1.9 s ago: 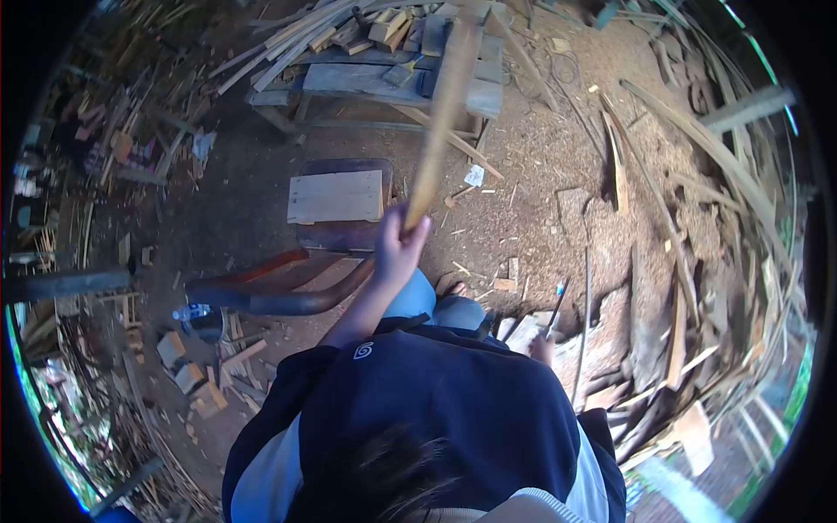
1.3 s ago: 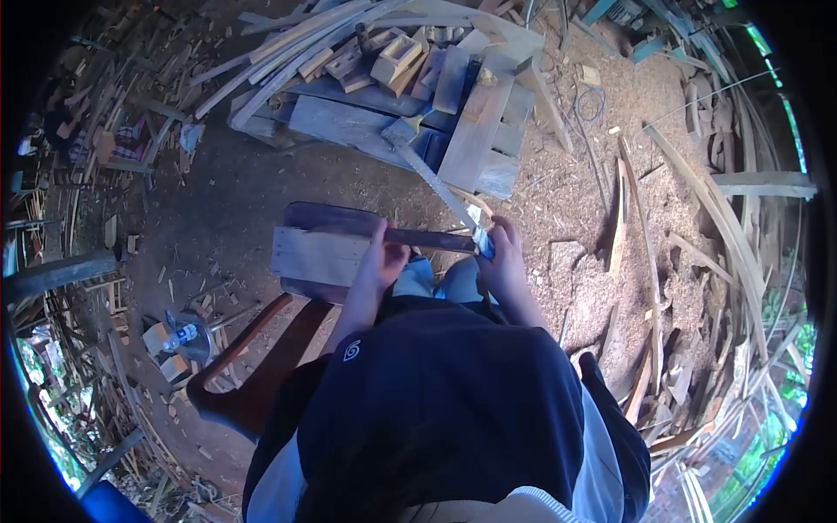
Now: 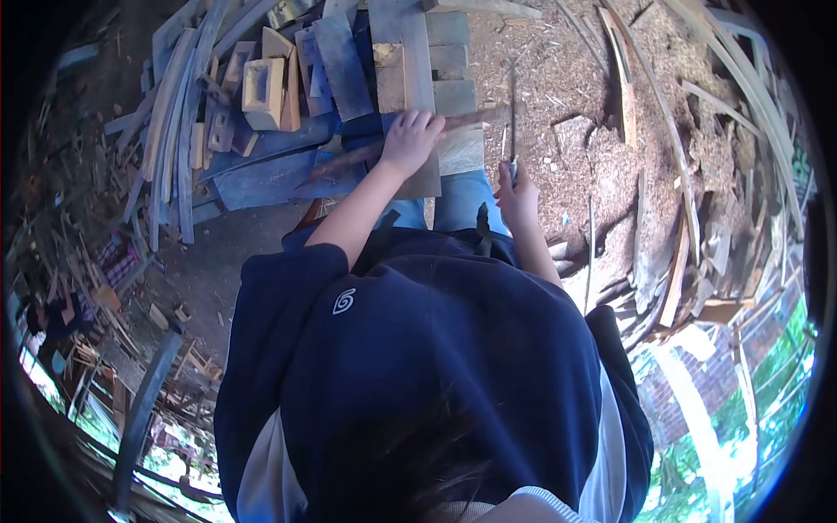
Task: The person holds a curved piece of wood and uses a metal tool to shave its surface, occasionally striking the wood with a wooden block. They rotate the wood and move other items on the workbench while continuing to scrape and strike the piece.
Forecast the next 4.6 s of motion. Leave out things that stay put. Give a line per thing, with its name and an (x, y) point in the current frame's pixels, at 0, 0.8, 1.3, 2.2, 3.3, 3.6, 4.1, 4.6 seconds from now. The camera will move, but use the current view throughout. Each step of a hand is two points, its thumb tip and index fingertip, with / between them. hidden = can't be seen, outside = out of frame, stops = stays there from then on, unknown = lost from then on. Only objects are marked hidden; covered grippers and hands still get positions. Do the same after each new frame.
curved wooden stick: (399, 141) (419, 150) (469, 193) (328, 268) (243, 179) stops
metal blade tool with wrapped handle: (513, 137) (527, 175) (569, 185) (470, 178) (396, 112) stops
chisel with round wooden handle: (213, 89) (213, 89) (213, 89) (213, 89) (213, 89) (213, 89) (213, 89) (180, 119)
left hand: (443, 140)/(438, 124) (458, 146)/(461, 130) (473, 208)/(483, 185) (333, 283)/(325, 269) (253, 172)/(253, 165) (257, 179)/(256, 165) (232, 144)/(224, 143) (187, 108)/(185, 118)
right hand: (503, 164)/(504, 169) (494, 180)/(495, 185) (517, 195)/(525, 191) (462, 195)/(473, 181) (325, 140)/(337, 121) (315, 148)/(323, 137) (337, 131)/(349, 119) (329, 125)/(362, 106)

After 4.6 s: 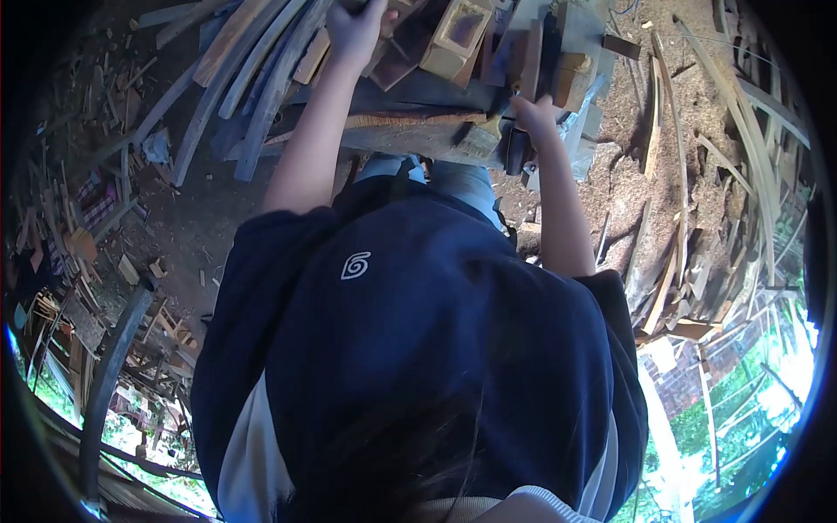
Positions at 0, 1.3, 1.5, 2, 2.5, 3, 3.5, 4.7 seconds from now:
chisel with round wooden handle: (356, 8) (398, 75) (399, 77) (419, 79) (423, 78) (469, 144) (475, 150) (475, 157)
flat rectangular wooden block: (527, 63) (528, 176) (526, 178) (523, 180) (526, 177) (570, 167) (578, 176) (592, 231)
left hand: outside/(364, 10) (427, 74)/(413, 71) (426, 77)/(412, 73) (442, 80)/(431, 78) (448, 85)/(437, 80) (474, 150)/(476, 135) (488, 160)/(483, 143) (486, 167)/(483, 149)
right hand: (512, 102)/(537, 97) (512, 208)/(508, 193) (511, 210)/(508, 196) (510, 213)/(508, 198) (511, 210)/(509, 196) (525, 219)/(540, 201) (523, 236)/(553, 212) (518, 239)/(532, 215)

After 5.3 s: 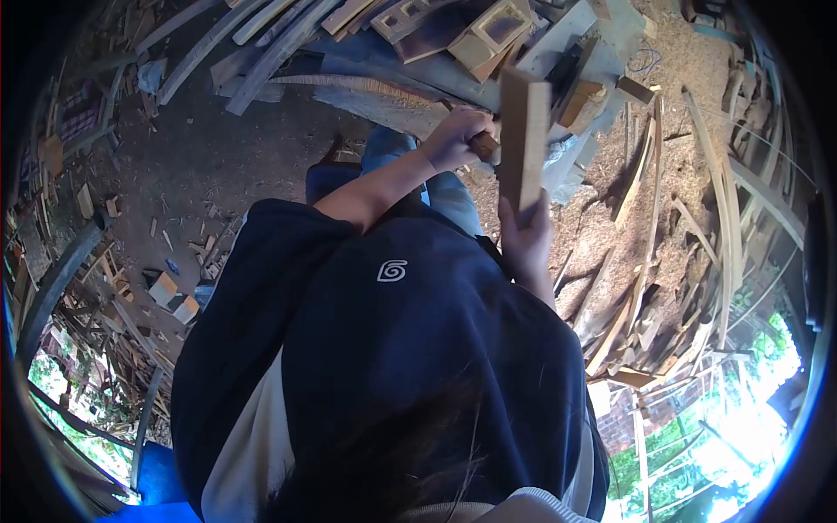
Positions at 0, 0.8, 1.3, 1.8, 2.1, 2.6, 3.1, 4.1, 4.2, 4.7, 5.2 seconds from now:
curved wooden stick: (377, 86) (377, 86) (377, 86) (377, 86) (377, 86) (377, 86) (389, 87) (385, 96) (382, 93) (400, 88) (398, 91)
chisel with round wooden handle: (479, 141) (478, 149) (475, 158) (461, 158) (370, 103) (381, 105) (391, 101) (426, 106) (427, 107) (422, 86) (358, 77)
flat rectangular wooden block: (523, 144) (571, 146) (598, 275) (617, 219) (578, 160) (540, 66) (538, 83) stops
left hand: (491, 151)/(492, 137) (493, 155)/(488, 144) (484, 164)/(481, 150) (474, 154)/(466, 146) (392, 92)/(383, 94) (395, 89)/(390, 96) (418, 97)/(394, 92) (425, 118)/(431, 103) (427, 119)/(434, 104) (427, 102)/(426, 86) (368, 94)/(360, 67)
right hand: (505, 203)/(532, 186) (531, 213)/(545, 194) (511, 233)/(521, 214) (543, 245)/(571, 222) (546, 203)/(562, 190) (529, 102)/(565, 98) (472, 117)/(483, 103) (457, 128)/(471, 113) stops

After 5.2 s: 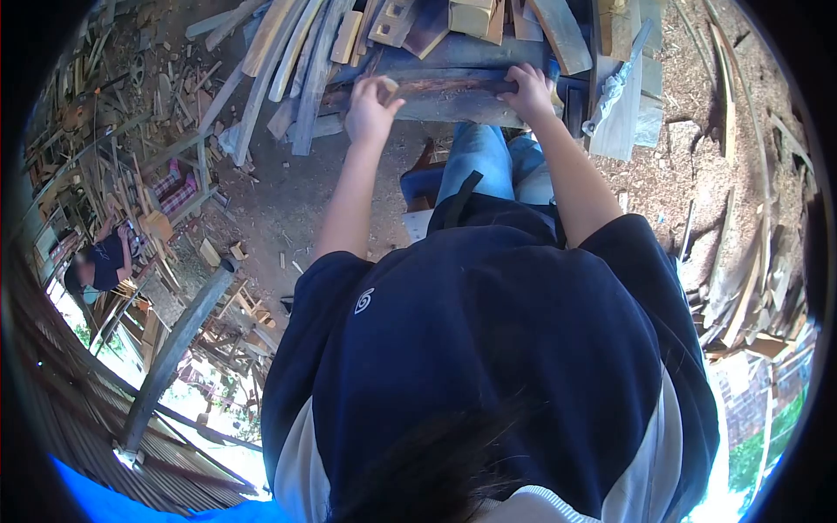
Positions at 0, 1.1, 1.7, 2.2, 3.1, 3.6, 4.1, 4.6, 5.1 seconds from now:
curved wooden stick: (425, 86) (410, 95) (424, 94) stops
chisel with round wooden handle: (382, 89) (303, 102) (355, 57) (381, 48) (373, 65) (377, 64) (385, 64) (385, 53) (397, 75)
left hand: (399, 100)/(379, 81) (308, 78)/(316, 95) (376, 50)/(375, 57) (402, 50)/(396, 57) (398, 66)/(392, 71) (400, 64)/(392, 70) (409, 66)/(401, 71) (409, 56)/(400, 60) (420, 77)/(409, 77)
right hand: (502, 98)/(508, 79) (510, 74)/(512, 66) (547, 117)/(544, 112) (549, 137)/(547, 131) (567, 108)/(566, 102) (586, 89)/(585, 83) (586, 117)/(584, 110) (588, 118)/(588, 111) (569, 96)/(570, 91)

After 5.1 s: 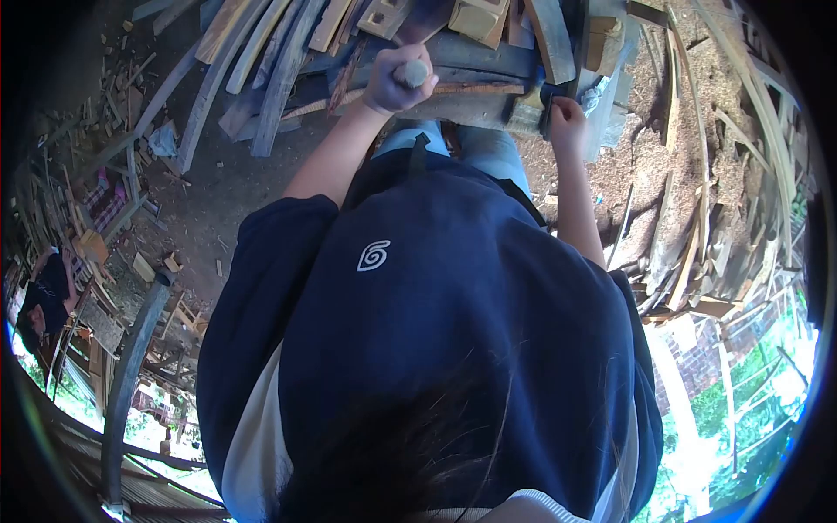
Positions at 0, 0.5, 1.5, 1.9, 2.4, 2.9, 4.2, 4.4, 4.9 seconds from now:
chisel with round wooden handle: (411, 75) (391, 73) (373, 100) (383, 115) (404, 143) (408, 144) (409, 125) (413, 129) (421, 137)
flat rectangular wooden block: (549, 37) (549, 37) (549, 37) (549, 37) (549, 37) (549, 37) (339, 228) (399, 142) (369, 237)
short chunky wooden block: (603, 44) (603, 44) (434, 115) (432, 114) (578, 63) (633, 43) (615, 44) stops
left hand: (437, 79)/(424, 78) (413, 84)/(406, 79) (421, 102)/(430, 65) (424, 104)/(428, 77) (427, 138)/(421, 136) (425, 143)/(419, 138) (435, 110)/(427, 114) (427, 121)/(425, 117) (440, 122)/(432, 125)
right hand: (554, 105)/(553, 99) (586, 25)/(619, 40) (452, 166)/(479, 104) (456, 173)/(475, 112) (551, 121)/(582, 91) (615, 55)/(638, 62) (441, 240)/(442, 168) (449, 197)/(455, 135) (450, 257)/(441, 194)

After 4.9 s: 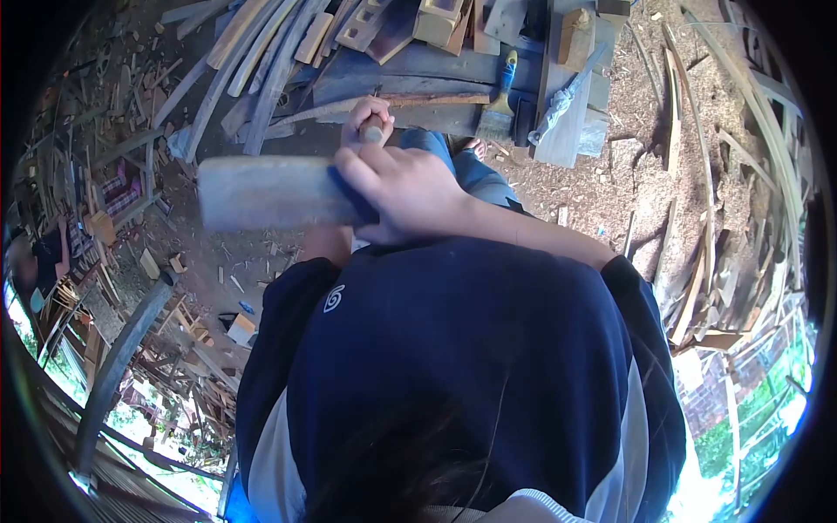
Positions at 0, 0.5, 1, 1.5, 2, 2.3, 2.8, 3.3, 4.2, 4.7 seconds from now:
curved wooden stick: (386, 101) (386, 101) (386, 101) (386, 101) (386, 101) (386, 101) (386, 101) (386, 101) (403, 51) (301, 86)
chisel with round wooden handle: (373, 129) (321, 115) (332, 113) (332, 110) (331, 103) (331, 98) (349, 106) (293, 113) (354, 93) (376, 123)
flat rectangular wooden block: (288, 192) (346, 184) (348, 179) (355, 175) (352, 175) (337, 167) (255, 147) (355, 158) (593, 113) (607, 85)
left hand: (393, 118)/(382, 118) (352, 108)/(339, 105) (360, 109)/(349, 106) (360, 107)/(350, 104) (358, 103)/(349, 100) (358, 100)/(349, 97) (368, 101)/(358, 100) (325, 93)/(314, 95) (381, 85)/(368, 64) (435, 106)/(419, 76)
right hand: (372, 226)/(353, 156) (420, 232)/(406, 158) (421, 228)/(409, 157) (424, 227)/(414, 156) (419, 228)/(411, 157) (400, 221)/(398, 147) (336, 194)/(332, 117) (421, 207)/(421, 137) (595, 162)/(558, 133) (647, 103)/(544, 68)

